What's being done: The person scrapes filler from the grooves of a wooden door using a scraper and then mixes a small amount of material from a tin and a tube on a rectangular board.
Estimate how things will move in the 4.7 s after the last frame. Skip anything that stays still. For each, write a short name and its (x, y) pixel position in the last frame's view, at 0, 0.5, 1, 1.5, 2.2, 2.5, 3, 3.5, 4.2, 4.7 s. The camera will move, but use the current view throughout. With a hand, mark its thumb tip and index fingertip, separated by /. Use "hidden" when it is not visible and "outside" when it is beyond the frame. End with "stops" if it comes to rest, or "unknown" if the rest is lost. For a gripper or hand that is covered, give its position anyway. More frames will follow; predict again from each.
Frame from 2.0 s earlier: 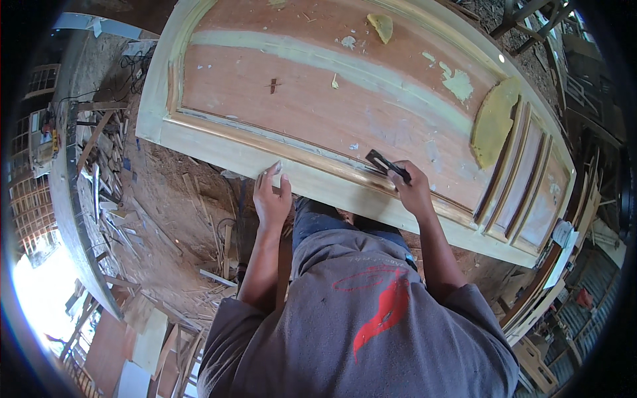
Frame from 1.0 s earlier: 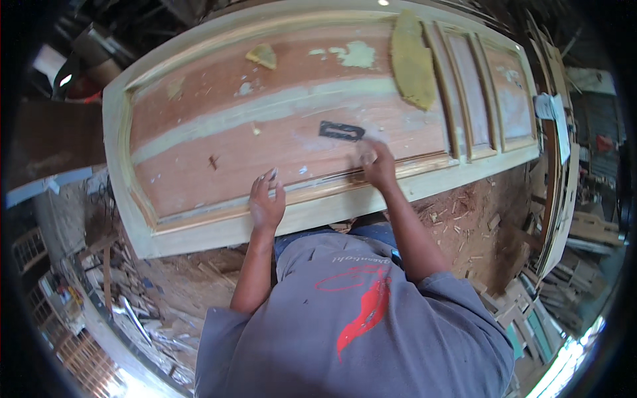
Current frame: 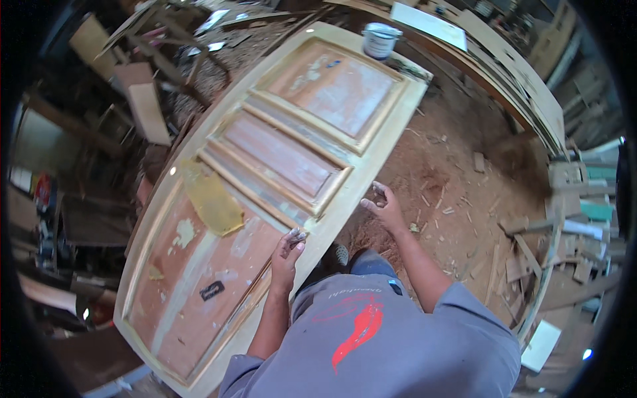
white rectangular mixing board: (430, 25) (430, 25) (430, 25) (430, 25) (430, 30) (430, 31) (415, 3) (400, 66) (360, 113) (339, 107)
left hand: (303, 245)/(297, 230) (360, 200)/(355, 193) (406, 152)/(400, 147) (420, 84)/(413, 85) (425, 70)/(419, 66) (440, 61)/(433, 60) (443, 28)/(439, 32) (427, 87)/(410, 99) (367, 129)/(355, 141) (348, 115)/(337, 127)
right hand: (360, 205)/(373, 186) (383, 144)/(395, 145) (414, 161)/(420, 160) (438, 90)/(436, 89) (460, 53)/(467, 55) (461, 48)/(458, 52) (462, 41)/(455, 40) (447, 77)/(440, 78) (410, 68)/(407, 62) (389, 41)/(385, 33)

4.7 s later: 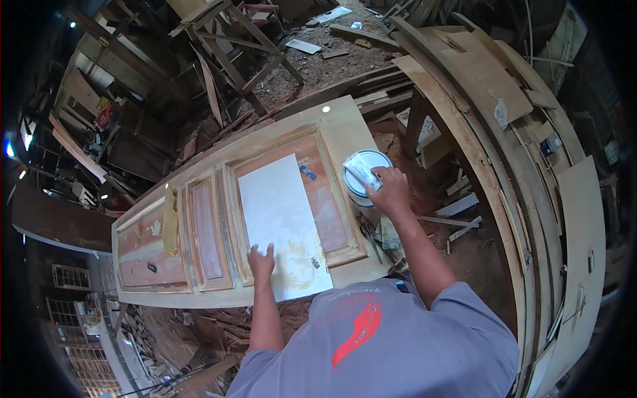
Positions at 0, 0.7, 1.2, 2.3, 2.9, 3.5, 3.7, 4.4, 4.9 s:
white and blue hardener tube: (362, 172) (349, 248) (349, 248) (354, 251) stops
round metal tin lid: (368, 172) (373, 172) (371, 162) (318, 193) stops
wide green-handled putty scraper: (390, 235) (390, 235) (390, 235) (390, 235) (378, 221) (360, 225) (352, 214) (315, 199) (315, 202)
narrow filler-coated putty scraper: hidden hidden hidden (400, 234) (398, 245) (374, 230) (368, 223) (367, 206) (347, 219)
left hand: (271, 244)/(258, 246) (384, 196)/(369, 153) (380, 182)/(357, 148) (364, 229)/(363, 221) (374, 227)/(372, 219) (355, 236)/(357, 231) (347, 232)/(345, 221) (322, 215)/(306, 202) (317, 212)/(309, 205)
right hand: (369, 189)/(375, 171) (356, 260)/(359, 245) (362, 254)/(368, 240) (393, 249)/(407, 229) (395, 260)/(411, 236) (373, 230)/(380, 219) (355, 234)/(367, 217) (368, 227)/(376, 205) (345, 236)/(348, 207)

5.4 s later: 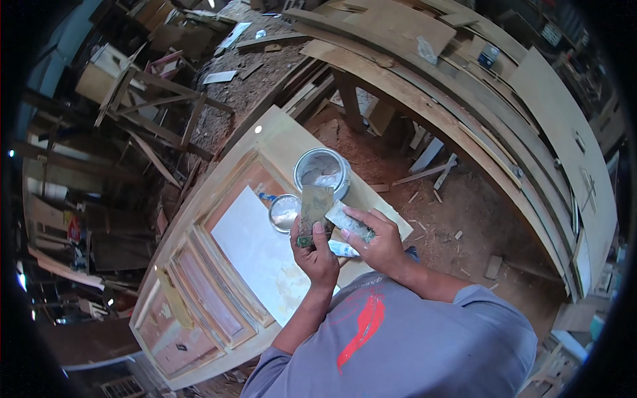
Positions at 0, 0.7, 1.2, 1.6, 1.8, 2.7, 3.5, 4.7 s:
wide green-handled putty scraper: (315, 214) (353, 210) (387, 227) (413, 268) (423, 270) (475, 221) (431, 241) (451, 252)
narrow filler-coated putty scraper: (349, 222) (386, 223) (434, 239) (446, 279) (455, 297) (541, 235) (458, 289) (468, 259)
left hand: (318, 228)/(301, 213) (350, 223)/(338, 204) (381, 241)/(368, 219) (411, 281)/(407, 260) (415, 286)/(410, 262) (468, 232)/(462, 223) (429, 250)/(453, 233) (438, 236)/(441, 230)
right hand: (347, 233)/(347, 208) (381, 232)/(388, 208) (427, 247)/(440, 225) (438, 289)/(457, 267) (443, 305)/(461, 288) (543, 253)/(530, 232) (452, 304)/(458, 280) (473, 254)/(476, 250)

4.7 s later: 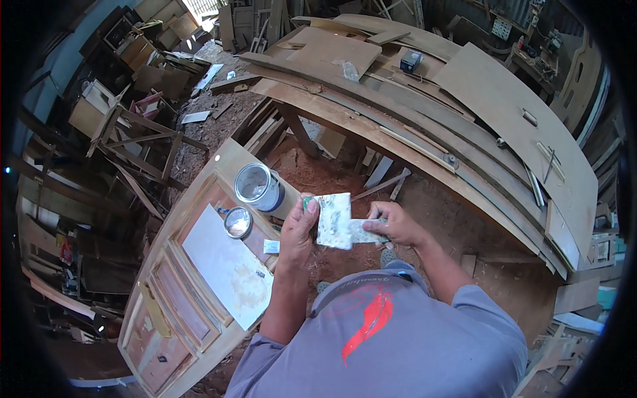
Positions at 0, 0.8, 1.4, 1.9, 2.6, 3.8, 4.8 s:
wide green-handled putty scraper: (330, 218) (337, 201) (338, 203) (318, 192) (340, 222) (338, 215) (333, 212)
narrow filler-coated putty scraper: (366, 231) (373, 191) (372, 202) (385, 207) (372, 212) (375, 219) (376, 198)
left hand: (311, 202)/(317, 200) (336, 210)/(327, 193) (337, 212)/(330, 194) (315, 207)/(302, 189) (349, 229)/(338, 211) (335, 227)/(328, 212) (326, 219)/(320, 203)
right hand: (368, 225)/(377, 223) (381, 204)/(377, 186) (375, 210)/(369, 190) (382, 210)/(373, 206) (376, 207)/(371, 211) (386, 209)/(372, 214) (382, 212)/(376, 197)

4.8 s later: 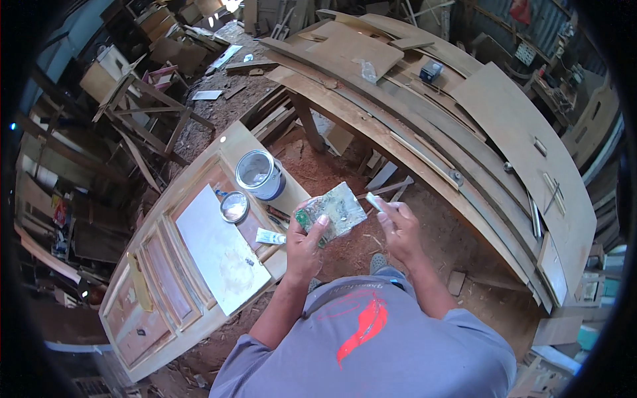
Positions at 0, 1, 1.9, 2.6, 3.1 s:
wide green-handled putty scraper: (331, 212) (296, 225) (256, 224) (238, 249) (213, 265)
narrow filler-coated putty scraper: (377, 204) (335, 205) (267, 161) (273, 170) (269, 171)
left hand: (324, 218)/(319, 201) (300, 236)/(287, 222) (252, 230)/(251, 222) (235, 250)/(232, 247) (211, 267)/(205, 273)
right hand: (380, 219)/(378, 203) (344, 217)/(334, 205) (266, 161)/(268, 158) (271, 172)/(273, 167) (268, 164)/(269, 167)

